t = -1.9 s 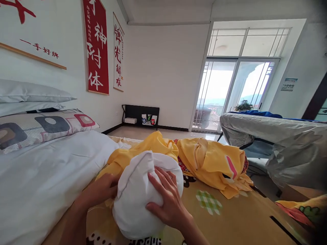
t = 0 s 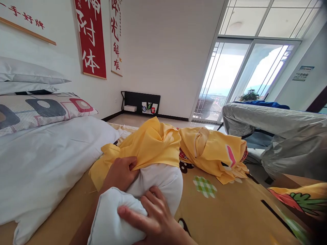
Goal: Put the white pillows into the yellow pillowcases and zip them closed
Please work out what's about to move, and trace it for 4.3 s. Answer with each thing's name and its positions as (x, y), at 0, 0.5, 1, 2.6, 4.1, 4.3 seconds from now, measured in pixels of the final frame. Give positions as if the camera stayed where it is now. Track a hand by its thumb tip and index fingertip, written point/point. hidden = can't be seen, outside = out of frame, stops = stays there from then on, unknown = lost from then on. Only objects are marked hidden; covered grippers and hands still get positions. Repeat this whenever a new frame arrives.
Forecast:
white pillow: (141, 201) (147, 199) (156, 196) (166, 192) (243, 216) (229, 201)
yellow pillowcase: (143, 148) (145, 148) (151, 150) (149, 146) (186, 152) (287, 200)
left hand: (133, 169)/(127, 171) (137, 166)/(125, 171) (148, 170)/(151, 179) (143, 172)/(148, 184) outside (186, 193)/(166, 225)
right hand: (126, 244)/(121, 207) (140, 201)/(143, 176) (162, 172)/(162, 173) (146, 194)/(146, 177) outside/(140, 229) (162, 200)/(155, 172)

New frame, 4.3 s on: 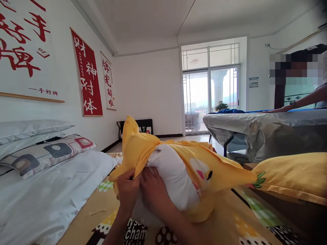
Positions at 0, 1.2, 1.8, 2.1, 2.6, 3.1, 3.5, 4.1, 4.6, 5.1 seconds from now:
white pillow: (171, 178) (143, 199) (149, 187) (145, 178) (143, 170) (150, 182) (157, 195) (150, 168) (149, 184) (153, 195)
yellow pillowcase: (186, 167) (165, 168) (166, 177) (165, 178) (153, 189) (160, 206) (164, 233) (155, 214) (155, 223) (158, 239)
left hand: (139, 171)/(130, 185) (121, 174)/(125, 178) (125, 176)/(124, 183) (123, 181)/(125, 183) (122, 181)/(119, 189) (123, 164)/(118, 175) (127, 198)/(112, 205) (107, 158)/(99, 173) (115, 182)/(100, 190) (103, 209)/(106, 205)
right hand: (137, 186)/(131, 170) (136, 174)/(135, 163) (134, 199)/(132, 184) (143, 199)/(138, 185) (157, 176)/(166, 181) (172, 154)/(181, 164) (188, 190)/(196, 200) (190, 158)/(201, 165) (185, 176)/(193, 181) (194, 177)/(188, 172)

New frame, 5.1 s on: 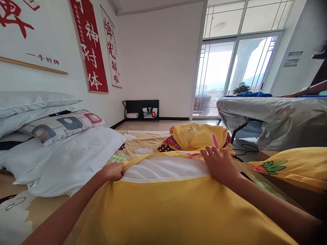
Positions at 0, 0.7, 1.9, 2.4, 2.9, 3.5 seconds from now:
white pillow: (166, 169) (158, 138) (151, 156) (155, 151) (171, 162) (166, 164)
yellow pillowcase: (171, 204) (158, 169) (157, 180) (156, 178) (176, 196) (175, 199)
left hand: (119, 176)/(122, 173) (104, 128)/(104, 124) (121, 158)/(123, 153) (108, 141)/(113, 136) (142, 167)/(147, 163) (134, 168)/(126, 176)
right hand: (211, 158)/(204, 153) (215, 120)/(213, 121) (183, 157)/(183, 152) (206, 141)/(202, 139) (209, 151)/(204, 152) (201, 164)/(211, 170)

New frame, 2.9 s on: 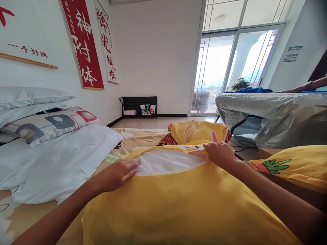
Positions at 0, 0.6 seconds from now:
left hand: (136, 170)/(143, 165) (128, 170)/(119, 179)
right hand: (209, 150)/(204, 151) (201, 165)/(211, 171)

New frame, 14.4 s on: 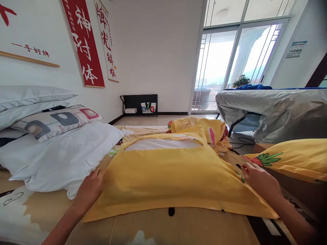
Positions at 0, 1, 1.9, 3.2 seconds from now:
white pillow: (162, 145) (155, 133) (157, 154) (149, 159)
yellow pillowcase: (169, 176) (164, 170) (160, 187) (162, 191)
left hand: (100, 179)/(107, 172) (119, 122)/(115, 131) (133, 146)/(132, 150) (176, 175)/(173, 169)

